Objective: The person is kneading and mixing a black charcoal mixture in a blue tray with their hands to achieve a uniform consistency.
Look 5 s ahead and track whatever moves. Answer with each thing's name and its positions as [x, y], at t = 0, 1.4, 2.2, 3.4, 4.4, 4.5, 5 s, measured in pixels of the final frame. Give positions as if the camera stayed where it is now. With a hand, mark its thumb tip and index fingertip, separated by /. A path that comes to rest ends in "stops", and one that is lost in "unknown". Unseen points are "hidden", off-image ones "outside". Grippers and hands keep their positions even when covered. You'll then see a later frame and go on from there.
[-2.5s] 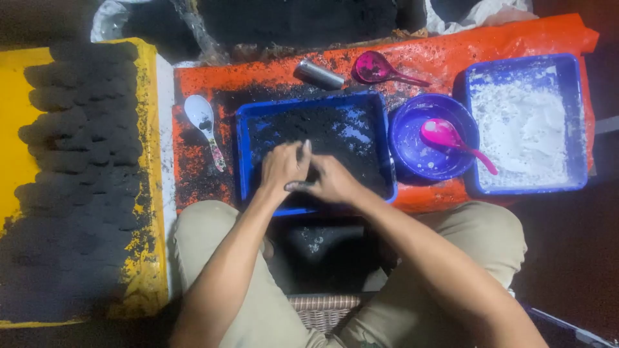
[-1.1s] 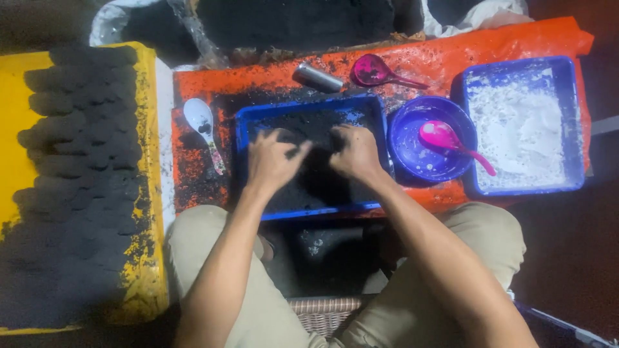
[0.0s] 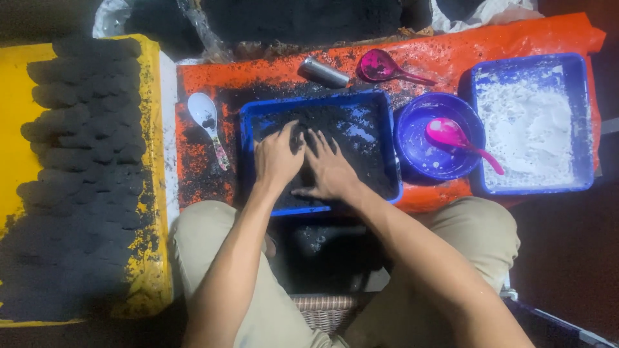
left hand: [300, 138]/[297, 124] [337, 175]/[337, 170] [301, 148]/[309, 127] [292, 141]/[296, 124] [305, 143]/[302, 136] [298, 145]/[297, 123] [296, 141]/[294, 137]
right hand: [300, 197]/[299, 142] [346, 113]/[347, 106] [339, 133]/[340, 116] [351, 118]/[346, 110] [297, 209]/[310, 143] [304, 197]/[304, 158] [329, 149]/[331, 132]

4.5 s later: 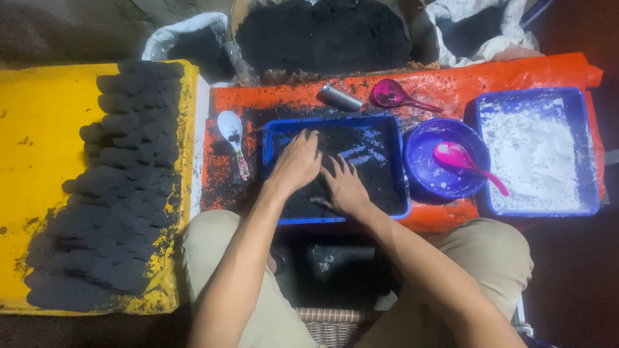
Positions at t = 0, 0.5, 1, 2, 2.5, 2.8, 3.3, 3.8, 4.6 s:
left hand: [316, 151]/[316, 134] [314, 150]/[312, 147] [312, 138]/[307, 137] [315, 134]/[310, 152] [331, 193]/[305, 153] [357, 213]/[333, 157] [335, 184]/[325, 134] [336, 178]/[333, 161] [314, 160]/[325, 135]
right hand: [318, 204]/[319, 168] [342, 160]/[344, 146] [366, 135]/[364, 124] [369, 114]/[371, 127] [377, 147]/[377, 147] [362, 184]/[380, 153] [343, 198]/[354, 133] [335, 188]/[335, 161] [363, 148]/[356, 125]

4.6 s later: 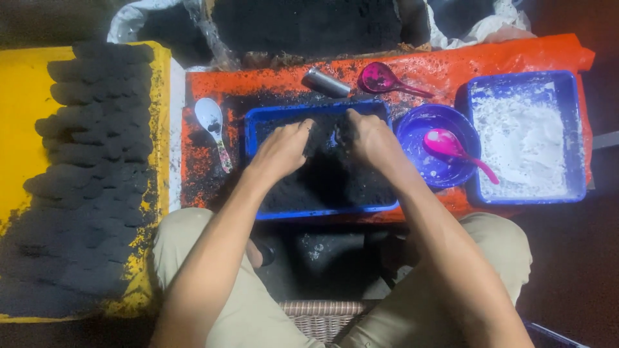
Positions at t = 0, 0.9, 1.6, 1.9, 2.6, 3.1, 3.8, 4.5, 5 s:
left hand: [299, 154]/[311, 126] [298, 131]/[305, 113] [309, 125]/[311, 113] [302, 126]/[307, 107] [298, 127]/[302, 129] [301, 115]/[299, 129] [307, 127]/[304, 110] [320, 118]/[310, 127] [304, 118]/[306, 121]
right hand: [351, 140]/[344, 115] [349, 122]/[349, 117] [355, 109]/[357, 123] [354, 114]/[348, 101] [348, 113]/[346, 107] [357, 106]/[357, 109] [350, 120]/[353, 110] [311, 185]/[300, 154] [330, 165]/[328, 142]

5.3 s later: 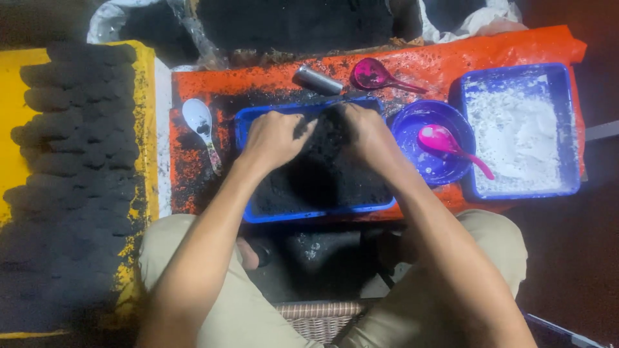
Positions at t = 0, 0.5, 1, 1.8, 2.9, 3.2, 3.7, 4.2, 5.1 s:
left hand: [310, 128]/[300, 138] [351, 188]/[320, 142] [321, 168]/[324, 166] [303, 124]/[297, 133] [291, 129]/[290, 108] [297, 123]/[293, 135] [286, 128]/[290, 119] [292, 126]/[294, 118] [276, 136]/[281, 110]
right hand: [340, 140]/[334, 114] [350, 118]/[350, 102] [360, 117]/[358, 101] [340, 116]/[345, 113] [348, 108]/[346, 90] [351, 117]/[352, 110] [346, 106]/[350, 85] [346, 97]/[350, 104] [345, 127]/[341, 122]

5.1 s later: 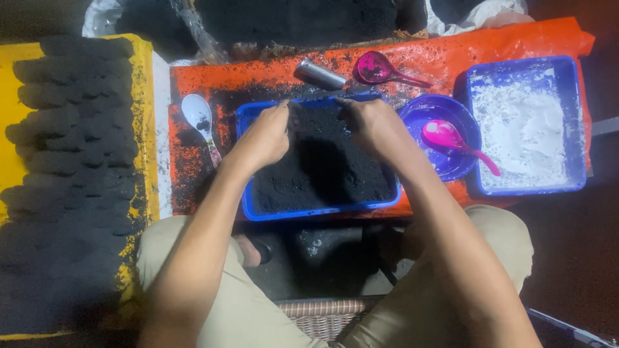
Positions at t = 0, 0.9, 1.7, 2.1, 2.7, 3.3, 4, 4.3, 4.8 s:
left hand: [280, 134]/[284, 107] [303, 218]/[283, 152] [310, 172]/[311, 131] [312, 164]/[304, 169] [293, 144]/[298, 131] [295, 134]/[294, 116] [296, 120]/[289, 123] [292, 131]/[295, 105] [305, 118]/[292, 128]
right hand: [350, 124]/[346, 119] [357, 211]/[354, 145] [317, 179]/[312, 136] [328, 173]/[316, 150] [345, 149]/[339, 114] [351, 121]/[350, 99] [357, 92]/[362, 86] [357, 113]/[352, 90] [354, 99]/[360, 96]

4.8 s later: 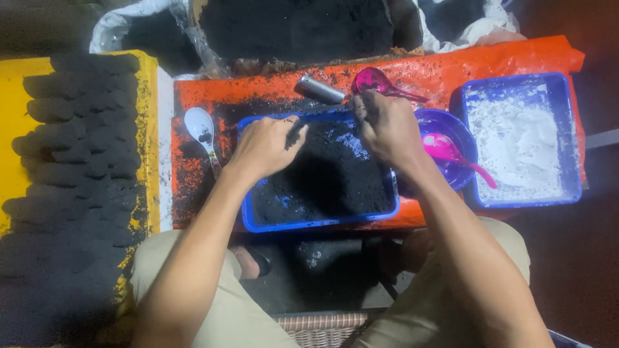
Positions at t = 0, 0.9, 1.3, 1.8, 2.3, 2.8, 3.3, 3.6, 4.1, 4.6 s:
left hand: [306, 132]/[293, 142] [307, 133]/[291, 146] [289, 143]/[294, 122] [307, 132]/[291, 151] [291, 131]/[293, 124] [315, 205]/[308, 142] [301, 186]/[307, 162] [301, 180]/[300, 151] [278, 149]/[276, 133] [278, 147]/[281, 120]
right hand: [353, 115]/[359, 112] [358, 105]/[362, 118] [354, 121]/[358, 105] [357, 120]/[361, 119] [360, 135]/[363, 125] [323, 207]/[332, 138] [336, 180]/[325, 161] [359, 169]/[353, 133] [371, 134]/[372, 118] [370, 124]/[372, 104]

